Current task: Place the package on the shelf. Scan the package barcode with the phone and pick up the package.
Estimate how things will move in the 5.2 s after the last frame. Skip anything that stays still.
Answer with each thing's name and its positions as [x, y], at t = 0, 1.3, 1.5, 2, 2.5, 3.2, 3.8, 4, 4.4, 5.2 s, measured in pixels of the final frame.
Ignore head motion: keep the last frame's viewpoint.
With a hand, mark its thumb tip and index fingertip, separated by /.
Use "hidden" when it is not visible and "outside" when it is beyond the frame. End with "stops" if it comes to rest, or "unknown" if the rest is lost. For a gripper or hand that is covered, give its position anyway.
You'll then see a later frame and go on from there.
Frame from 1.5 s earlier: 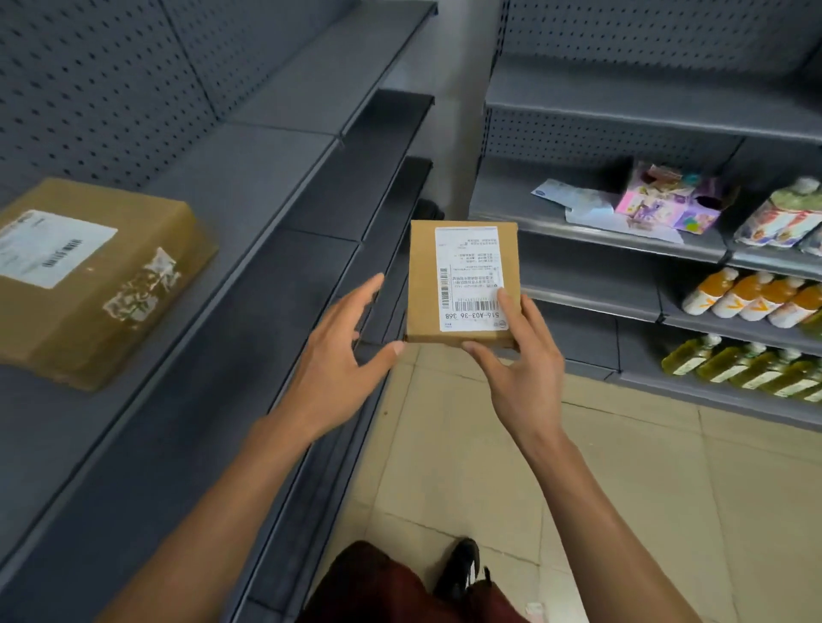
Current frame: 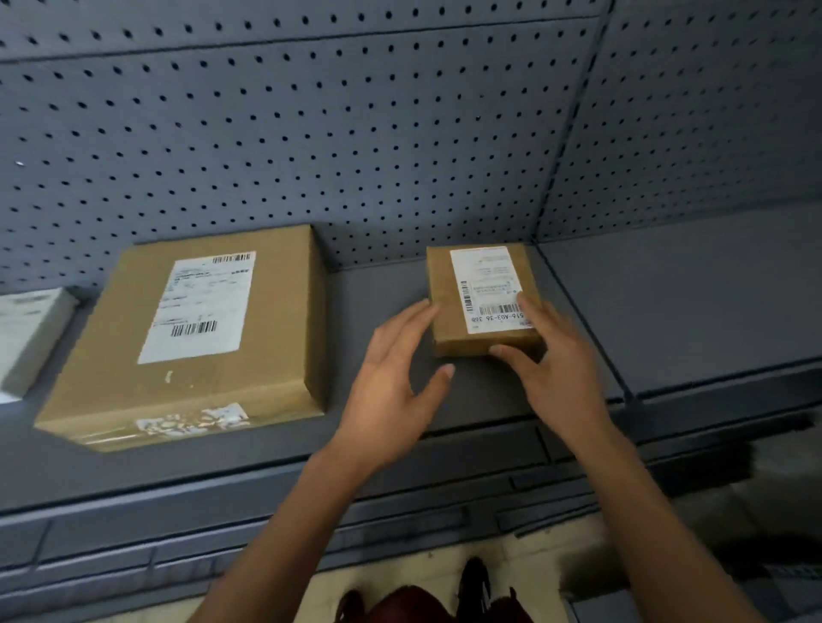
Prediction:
small brown cardboard box: [482, 298] [456, 276] [456, 276] [456, 276] hidden hidden hidden hidden hidden hidden
left hand: [448, 366]/[435, 302] [437, 347]/[423, 298] [403, 377]/[379, 323] outside unknown
right hand: [494, 350]/[518, 293] [487, 309]/[482, 276] [446, 335]/[436, 295] outside/[168, 544] outside outside unknown

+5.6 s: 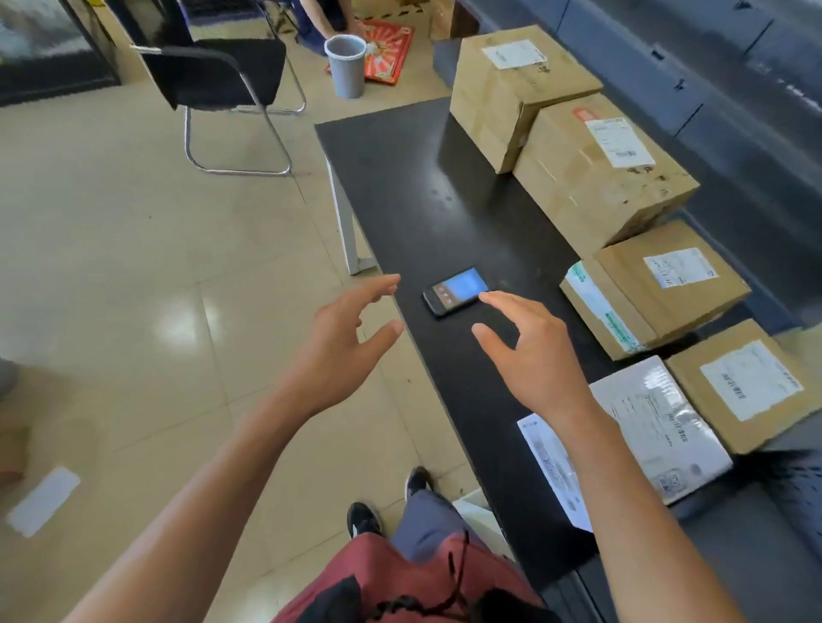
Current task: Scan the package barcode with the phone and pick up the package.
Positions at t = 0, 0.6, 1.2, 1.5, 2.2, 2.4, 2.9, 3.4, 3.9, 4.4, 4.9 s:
black handheld scanner phone: [456, 292] [456, 292] [456, 292] [461, 290] [465, 294] [474, 294] [530, 332] [591, 435] [578, 464] [576, 461] [577, 455]
left hand: [395, 321]/[397, 277] [462, 205]/[473, 176] [480, 217]/[497, 207] [469, 224]/[489, 219] [460, 233]/[480, 231] [466, 233]/[486, 231] [498, 269]/[520, 268] [550, 368]/[582, 370] [549, 401]/[574, 410] stops
right hand: [479, 327]/[481, 295] [512, 226]/[523, 206] [480, 266]/[514, 267] [448, 278]/[486, 298] [439, 285]/[487, 300] [446, 285]/[493, 301] [498, 314]/[550, 344] [546, 414]/[604, 454] [542, 449]/[574, 480] [541, 445]/[568, 478] [540, 442]/[565, 472]

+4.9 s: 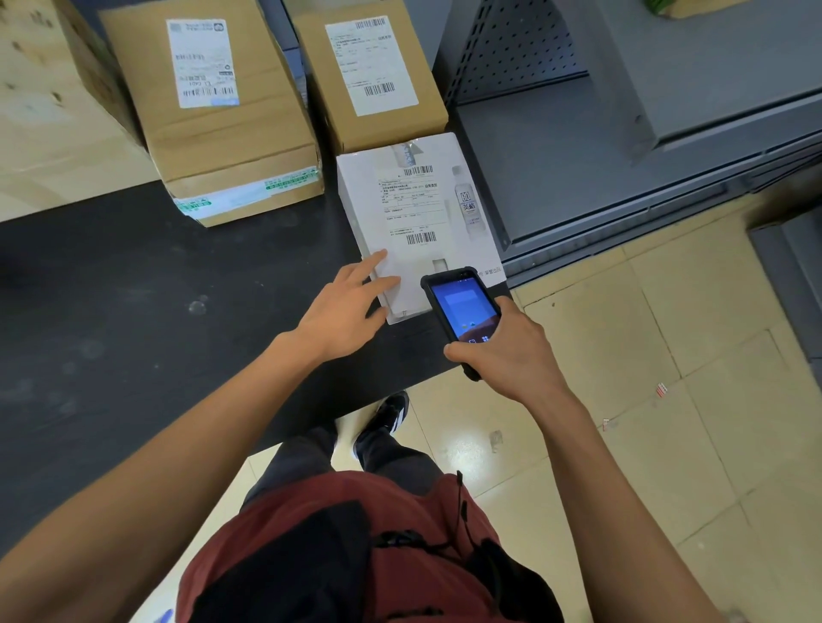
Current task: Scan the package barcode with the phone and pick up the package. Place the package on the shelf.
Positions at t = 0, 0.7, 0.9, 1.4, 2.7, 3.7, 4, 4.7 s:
white box with bottle print: [419, 224] [419, 224] [419, 224] [419, 224] [417, 218] [458, 282] [546, 331] outside
black handheld scanner phone: [464, 311] [337, 307] [317, 315] stops
left hand: [383, 308]/[395, 274] [275, 306]/[271, 269] [250, 319]/[246, 282] [247, 331]/[244, 296] [411, 311]/[396, 256] [410, 345]/[428, 291] [481, 383]/[516, 333] [767, 515]/outside
right hand: [453, 352]/[479, 328] [318, 350]/[368, 281] [296, 353]/[343, 294] [301, 352]/[340, 308] [466, 307]/[478, 250] [460, 361]/[498, 327] [540, 409]/[579, 388] [816, 564]/outside

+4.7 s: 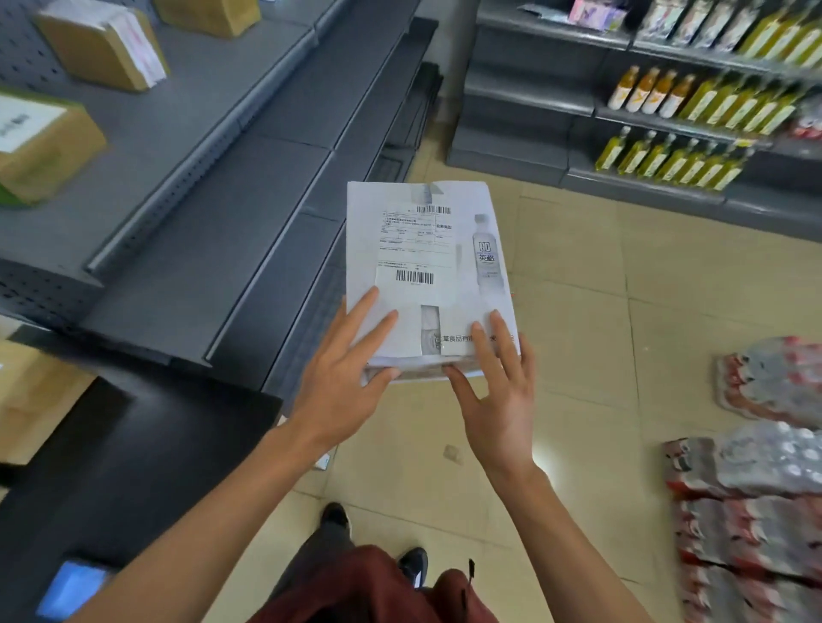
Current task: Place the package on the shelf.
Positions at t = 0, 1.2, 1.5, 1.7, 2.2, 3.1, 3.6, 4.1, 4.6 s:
white box with bottle print: [428, 276] [512, 89] [544, 59] [549, 50] [525, 5] outside outside outside outside
left hand: [393, 372]/[389, 313] [495, 113]/[497, 72] [534, 75]/[538, 32] [538, 64]/[545, 21] [516, 6]/outside outside outside outside outside
right hand: [454, 363]/[477, 327] [537, 123]/[560, 88] [572, 89]/[596, 50] [578, 73]/[600, 37] [552, 18]/outside outside outside outside outside

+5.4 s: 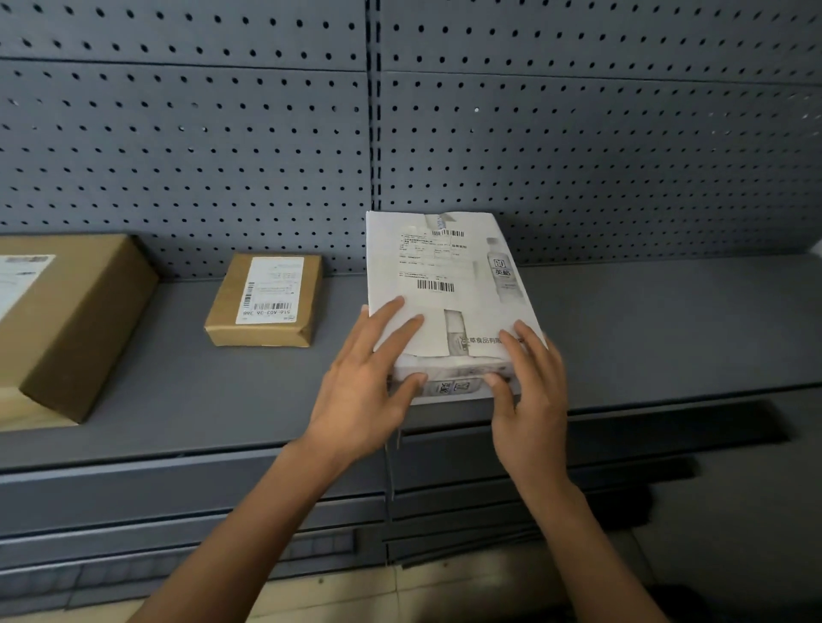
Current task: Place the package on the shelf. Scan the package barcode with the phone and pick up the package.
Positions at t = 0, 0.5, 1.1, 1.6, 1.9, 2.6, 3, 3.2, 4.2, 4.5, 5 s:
white box with bottle print: [447, 302] [443, 298] [467, 279] [467, 279] hidden hidden hidden hidden hidden hidden hidden
left hand: [420, 375]/[414, 315] [422, 372]/[410, 302] [287, 421]/[270, 353] outside outside outside unknown
right hand: [493, 374]/[503, 336] [492, 375]/[502, 335] [404, 385]/[407, 341] outside outside outside outside outside outside outside outside

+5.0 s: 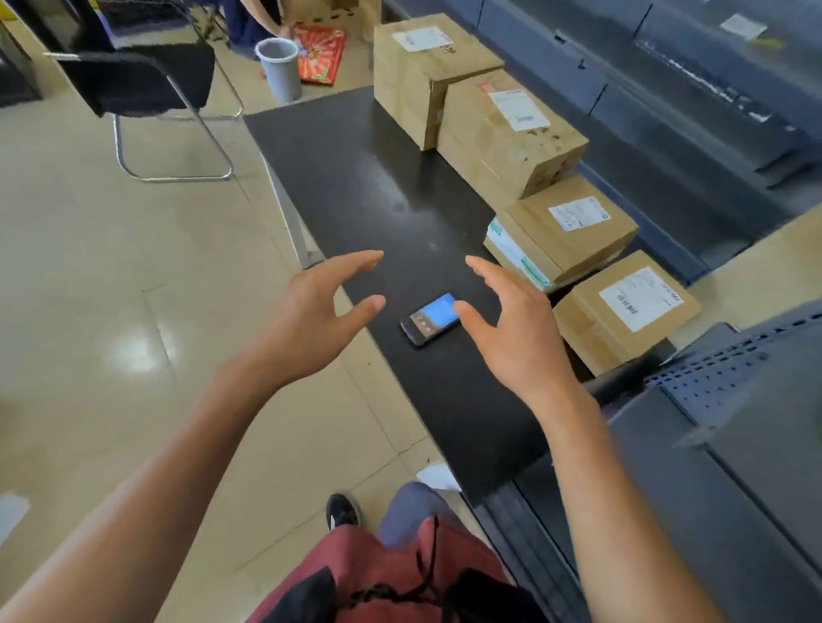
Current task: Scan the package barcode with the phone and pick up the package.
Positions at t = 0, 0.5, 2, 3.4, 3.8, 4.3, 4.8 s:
black handheld scanner phone: [432, 319] [432, 319] [436, 318] [551, 328] [610, 324] [605, 315] [601, 311]
left hand: [378, 295]/[377, 252] [446, 228]/[459, 200] [450, 268]/[469, 271] [517, 268]/[539, 269] [565, 288]/[590, 287] [558, 300]/[584, 293] [554, 301]/[583, 294]
right hand: [461, 302]/[471, 255] [500, 251]/[520, 221] [429, 308]/[463, 333] [520, 317]/[573, 344] [579, 315]/[630, 346] [577, 306]/[607, 334] [573, 303]/[600, 331]

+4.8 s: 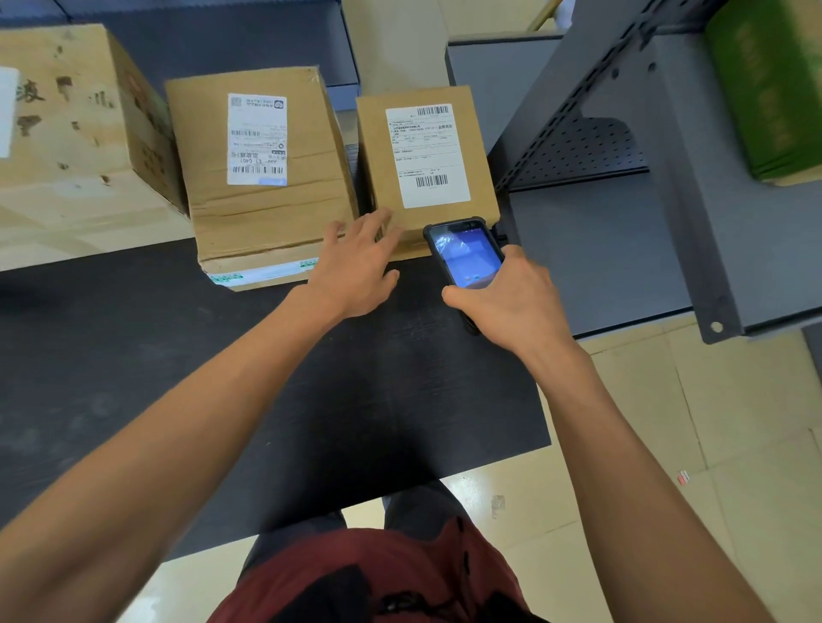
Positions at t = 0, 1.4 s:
black handheld scanner phone: [465, 257] [407, 353]
left hand: [393, 273]/[397, 228] [360, 339]/[367, 308]
right hand: [447, 294]/[489, 275] [392, 380]/[433, 349]

